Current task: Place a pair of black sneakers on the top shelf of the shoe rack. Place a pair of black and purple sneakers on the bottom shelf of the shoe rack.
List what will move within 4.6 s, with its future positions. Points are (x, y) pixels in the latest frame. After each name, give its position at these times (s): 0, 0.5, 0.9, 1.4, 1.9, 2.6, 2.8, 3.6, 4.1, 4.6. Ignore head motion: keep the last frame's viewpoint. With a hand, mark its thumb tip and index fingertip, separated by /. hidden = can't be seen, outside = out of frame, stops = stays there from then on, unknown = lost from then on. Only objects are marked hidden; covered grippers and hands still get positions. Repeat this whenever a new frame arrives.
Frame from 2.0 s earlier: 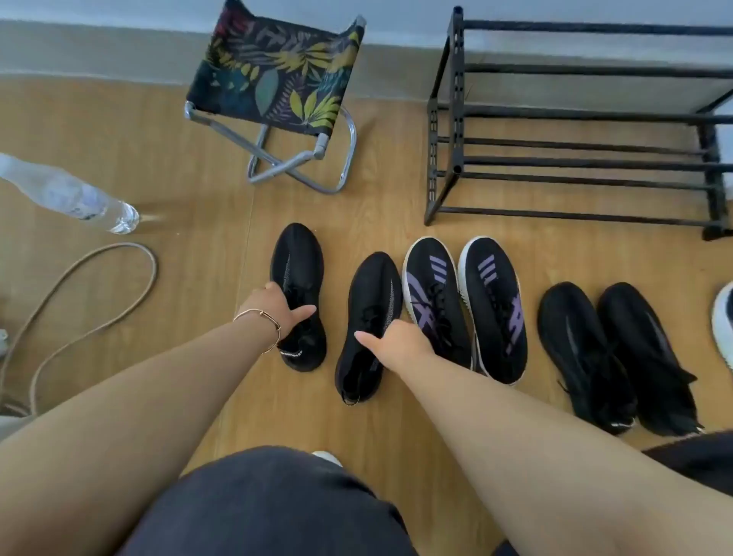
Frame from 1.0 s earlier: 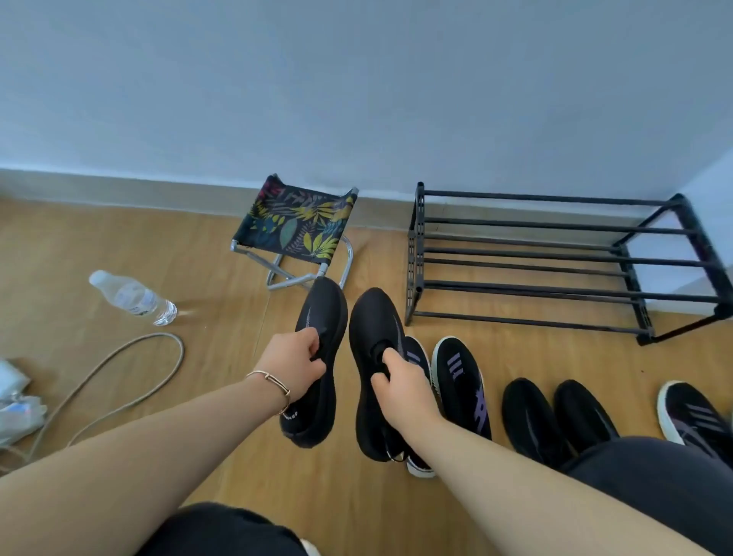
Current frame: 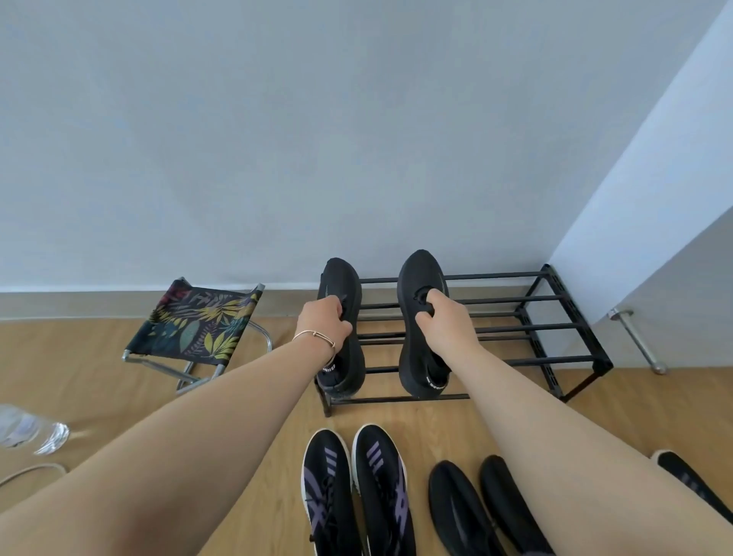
black knit sneaker: (341, 326) (356, 331) (354, 331) (349, 322) (341, 320) stops
black knit sneaker: (423, 323) (405, 335) (406, 334) (399, 322) (390, 320) stops
black and purple sneaker: (330, 500) (330, 500) (330, 500) (330, 500) (330, 500) (330, 500) (334, 510) (349, 483) (366, 391) (369, 378)
black and purple sneaker: (383, 495) (383, 495) (383, 495) (383, 495) (383, 495) (383, 495) (383, 506) (403, 486) (412, 397) (411, 382)
left hand: (339, 322)/(337, 320) (362, 325)/(353, 322) (345, 356)/(316, 352) (344, 354)/(328, 342) (331, 351)/(316, 343) (329, 519)/(290, 491) (331, 540)/(304, 516) (338, 522)/(323, 480) (354, 414)/(342, 386) (357, 397)/(346, 376)
right hand: (426, 313)/(429, 314) (397, 317)/(406, 320) (415, 349)/(433, 355) (408, 353)/(417, 342) (407, 346)/(421, 336) (395, 517)/(418, 489) (395, 537)/(409, 530) (418, 518)/(424, 511) (424, 420)/(423, 416) (423, 401)/(423, 393)

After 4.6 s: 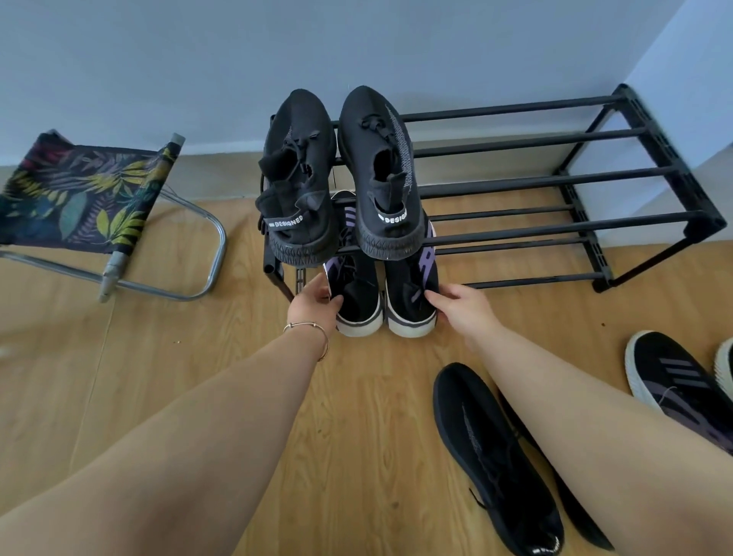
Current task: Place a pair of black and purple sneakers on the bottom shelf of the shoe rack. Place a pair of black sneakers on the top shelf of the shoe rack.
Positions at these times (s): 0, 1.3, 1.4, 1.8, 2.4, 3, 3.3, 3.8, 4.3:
black and purple sneaker: (354, 269) (338, 250) (338, 258) stops
black and purple sneaker: (411, 271) (396, 252) (402, 250) stops
black sneaker with grey streak: (496, 459) (496, 459) (496, 459) (496, 459) (540, 481) (523, 454) (548, 433) (653, 302) (537, 151)
black sneaker with grey streak: (567, 487) (567, 487) (567, 487) (567, 487) (633, 480) (596, 476) (651, 478) outside (651, 145)
left hand: (338, 294)/(322, 269) (346, 308)/(317, 292) (352, 317)/(327, 297) (447, 373)/(416, 343) (508, 496)/(458, 478) (484, 476)/(452, 427) (501, 455)/(470, 396) (561, 337)/(530, 270) (494, 192)/(496, 175)
right hand: (428, 295)/(427, 285) (411, 295)/(430, 270) (419, 308)/(437, 274) (539, 361)/(557, 329) (595, 470)/(595, 449) (586, 512)/(581, 480) (620, 518)/(621, 481) outside (622, 189)/(617, 177)

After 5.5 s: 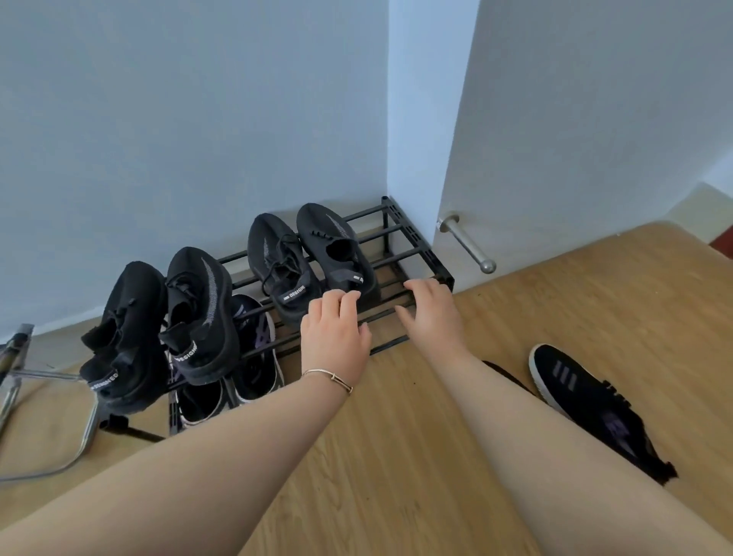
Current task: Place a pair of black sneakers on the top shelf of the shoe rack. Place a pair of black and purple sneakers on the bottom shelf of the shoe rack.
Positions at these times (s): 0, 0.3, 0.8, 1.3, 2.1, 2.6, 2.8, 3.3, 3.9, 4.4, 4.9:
black and purple sneaker with tongue label: (510, 378) (510, 378) (510, 378) (510, 378) (466, 407) (440, 419) (432, 426) (414, 439) (349, 399) (334, 356) (326, 333)
black and purple sneaker with tongue label: (598, 410) (598, 410) (598, 410) (598, 410) (511, 429) (490, 437) (483, 433) (470, 439) (406, 391) (387, 339) (368, 320)
left hand: (361, 325)/(353, 295) (384, 360)/(372, 327) (448, 404)/(419, 372) (523, 420)/(493, 425) (451, 441)/(427, 406) (426, 465)/(405, 420) (412, 472)/(399, 422) (392, 481)/(385, 432) (340, 444)/(327, 404) (330, 388)/(318, 358) (314, 360)/(315, 345)
right hand: (401, 306)/(408, 285) (443, 355)/(444, 332) (567, 374)/(573, 358) (618, 389)/(615, 410) (528, 442)/(524, 428) (511, 463)/(514, 438) (505, 456)/(508, 436) (492, 476)/(491, 446) (436, 420)/(427, 395) (407, 345)/(402, 332) (383, 319)/(377, 312)

